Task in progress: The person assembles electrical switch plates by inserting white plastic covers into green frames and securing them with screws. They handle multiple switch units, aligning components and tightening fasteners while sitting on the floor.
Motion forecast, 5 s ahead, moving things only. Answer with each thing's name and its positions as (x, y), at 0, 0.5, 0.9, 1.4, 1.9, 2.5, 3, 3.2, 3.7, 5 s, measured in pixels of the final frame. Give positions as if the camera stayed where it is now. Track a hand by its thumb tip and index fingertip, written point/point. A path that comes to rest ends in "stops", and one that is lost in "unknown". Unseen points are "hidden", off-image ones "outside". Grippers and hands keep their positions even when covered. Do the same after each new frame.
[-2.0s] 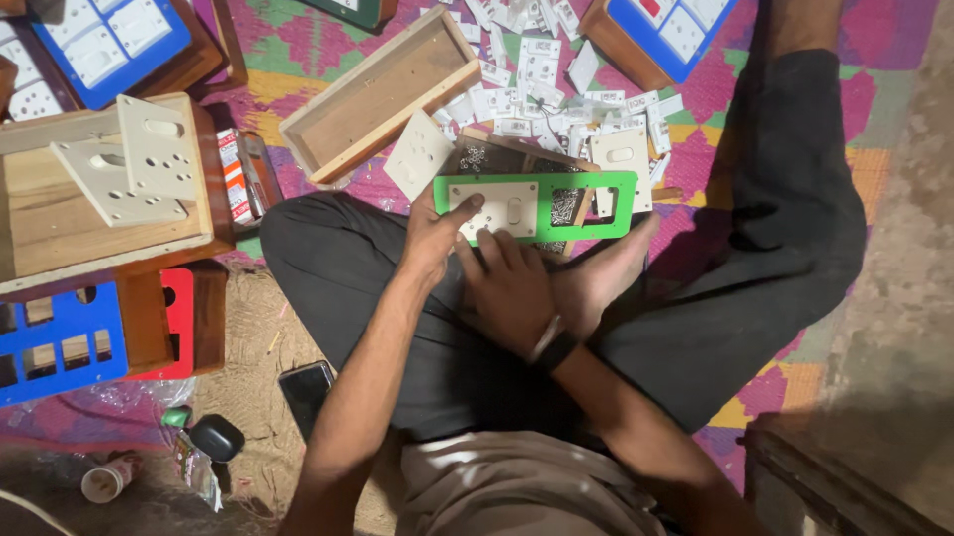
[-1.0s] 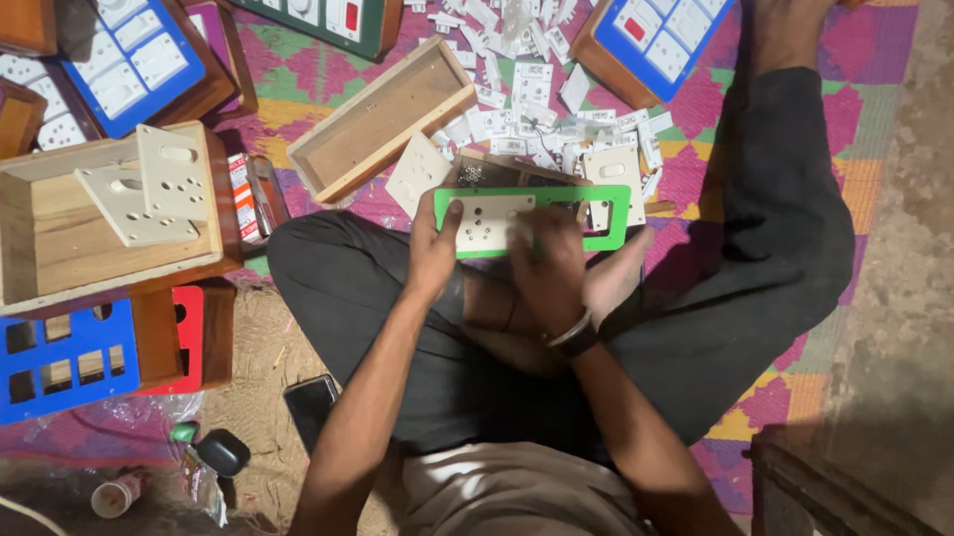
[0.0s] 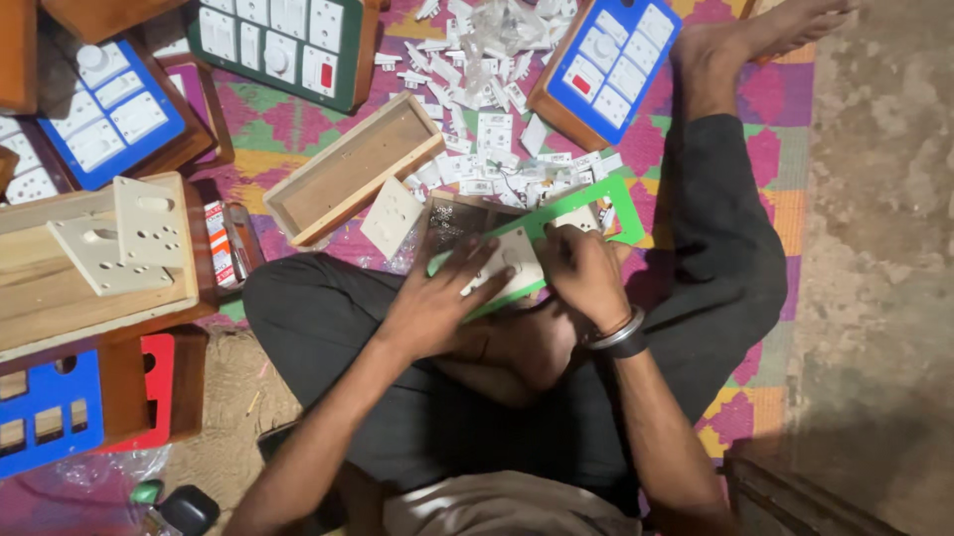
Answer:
green switch frame with white socket plate: (537, 249) (551, 267) (547, 261) (464, 218) (428, 209) (434, 213) (433, 213) (438, 215) (441, 214) (428, 218)
left hand: (473, 319)/(503, 268) (510, 351)/(541, 290) (522, 364)/(536, 289) (414, 312)/(457, 265) (375, 308)/(422, 252) (385, 303)/(429, 250) (389, 302)/(433, 250) (394, 304)/(436, 253) (397, 304)/(440, 255) (374, 293)/(426, 244)
right hand: (540, 246)/(550, 246) (533, 237)/(546, 259) (499, 233)/(540, 260) (549, 200)/(548, 203) (441, 274)/(445, 265) (439, 274)/(437, 268) (485, 221)/(482, 222) (473, 231)/(469, 233) (471, 234)/(468, 236) (466, 241)/(454, 227)

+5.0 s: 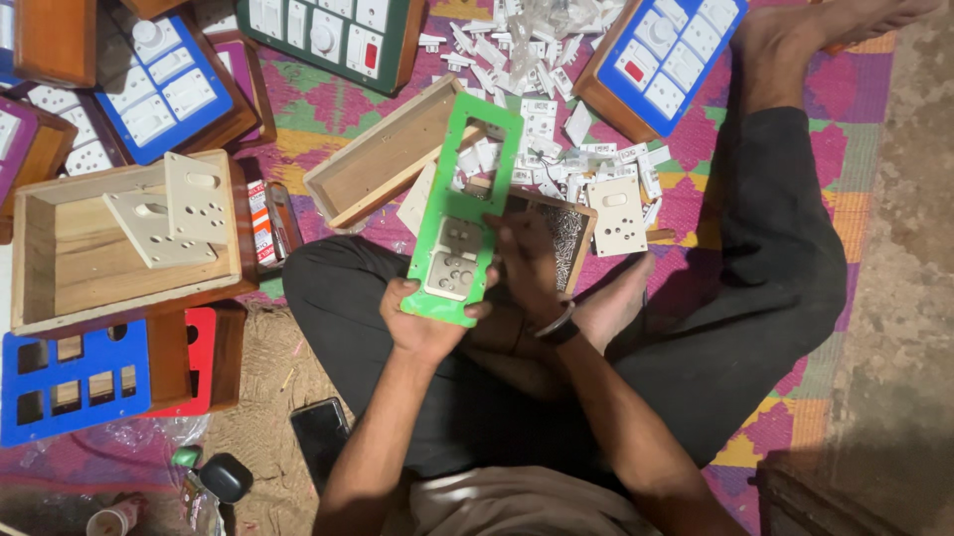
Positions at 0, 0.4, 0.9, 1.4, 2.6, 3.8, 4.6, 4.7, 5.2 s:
green switch frame with white socket plate: (464, 210) (449, 209) (455, 204) (483, 206) (512, 226) stops
left hand: (407, 283)/(459, 236) (399, 279)/(447, 230) (406, 279)/(453, 234) (439, 298)/(472, 253) (473, 322)/(501, 253) (476, 328)/(497, 248) (468, 318)/(493, 241) stops
right hand: (499, 234)/(487, 219) (504, 229)/(492, 209) (505, 237)/(506, 233) (482, 255)/(484, 241) (517, 244)/(518, 235) (523, 237)/(532, 232) (516, 244)/(528, 235) (518, 244)/(529, 235) (519, 241)/(535, 241)

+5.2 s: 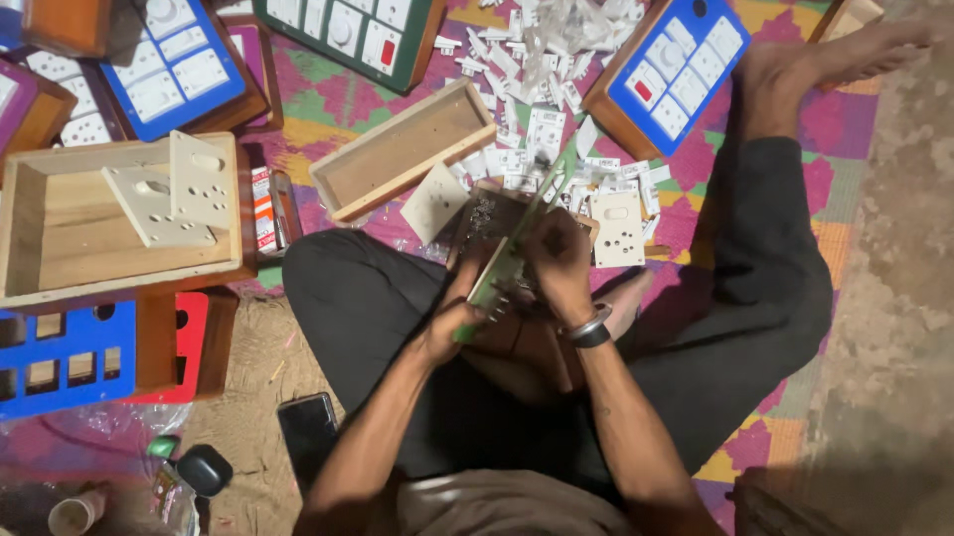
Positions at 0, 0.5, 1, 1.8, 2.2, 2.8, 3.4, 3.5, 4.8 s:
green switch frame with white socket plate: (517, 235) (519, 238) (519, 222) (565, 190) (509, 160) (486, 153) (476, 146) (468, 154) (468, 126)
left hand: (477, 317)/(499, 244) (476, 314)/(496, 248) (457, 291)/(506, 268) (491, 287)/(498, 253) (458, 263)/(450, 229) (443, 244)/(431, 217) (440, 232)/(428, 218) (439, 237)/(423, 216) (451, 216)/(429, 199)
right hand: (520, 245)/(535, 245) (529, 236)/(538, 233) (551, 213)/(549, 220) (598, 189)/(595, 189) (548, 211)/(548, 206) (475, 260)/(480, 255) (479, 257)/(491, 252) (487, 251)/(488, 243) (481, 215)/(479, 217)

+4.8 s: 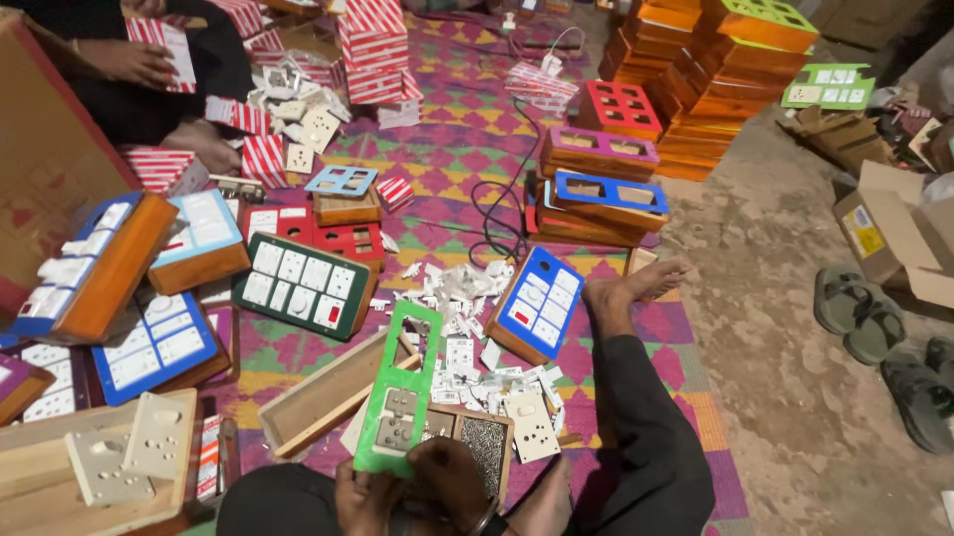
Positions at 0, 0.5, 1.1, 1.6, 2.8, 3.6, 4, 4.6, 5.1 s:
left hand: (390, 467)/(370, 455) (390, 459)/(377, 444) (391, 464)/(372, 449) (392, 460)/(375, 446) (390, 471)/(375, 456) (397, 481)/(367, 455) (397, 480)/(373, 456) (399, 484)/(375, 461) (402, 486)/(380, 463)
right hand: (416, 457)/(415, 460) (419, 450)/(421, 455) (417, 453)/(419, 456) (417, 448)/(420, 450) (418, 456)/(421, 455) (423, 467)/(423, 460) (421, 469)/(420, 459) (430, 468)/(433, 460) (431, 471)/(443, 463)

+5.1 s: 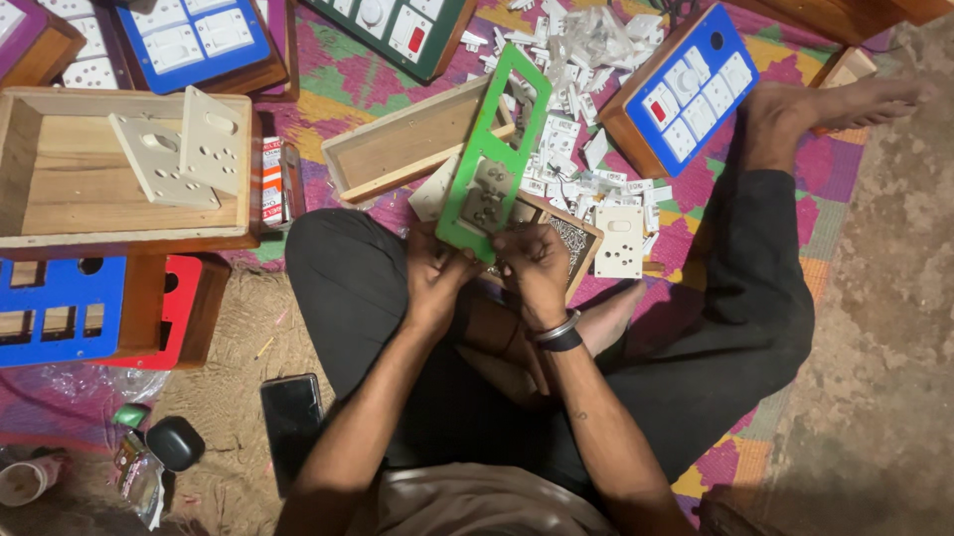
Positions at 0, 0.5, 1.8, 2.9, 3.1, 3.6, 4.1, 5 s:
green switch frame with white socket plate: (493, 153) (493, 161) (475, 151) (466, 143) (477, 143) (493, 151) stops
left hand: (469, 253)/(447, 220) (469, 256)/(447, 224) (452, 246)/(430, 218) (448, 242)/(426, 219) (452, 244)/(430, 224) (464, 250)/(443, 223) (467, 254)/(447, 229) (469, 257)/(453, 231)
right hand: (502, 245)/(518, 241) (498, 245)/(518, 244) (473, 272)/(494, 233) (483, 262)/(481, 258) (492, 261)/(487, 254) (495, 255)/(497, 244) stops

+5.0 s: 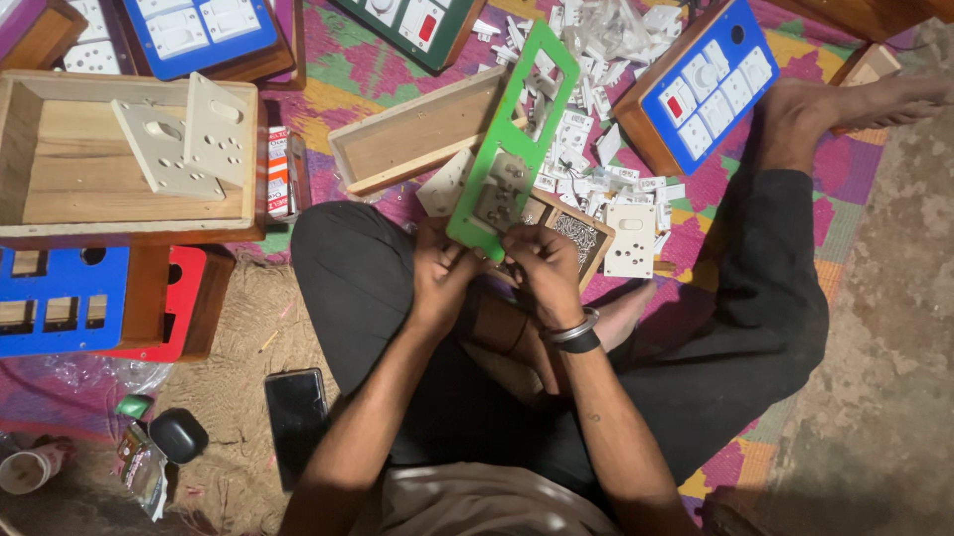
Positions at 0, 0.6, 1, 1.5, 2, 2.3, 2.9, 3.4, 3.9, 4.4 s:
green switch frame with white socket plate: (513, 141) (512, 141) (480, 130) (492, 129) (481, 122) (468, 136) (486, 108) (516, 156) (543, 202) (547, 200)
left hand: (478, 251)/(462, 223) (476, 249)/(455, 223) (457, 237)/(423, 191) (467, 237)/(441, 204) (459, 229)/(435, 201) (449, 238)/(425, 216) (874, 111)/(947, 161) (759, 99)/(759, 111) (488, 275)/(482, 238) (495, 274)/(492, 235)
right hand: (510, 246)/(506, 237) (497, 248)/(508, 243) (469, 270)/(472, 255) (483, 257)/(491, 237) (501, 246)/(506, 231) (496, 250)/(494, 234) (592, 317)/(590, 306) (547, 273)/(545, 258) (525, 242)/(524, 234) (507, 249)/(506, 239)

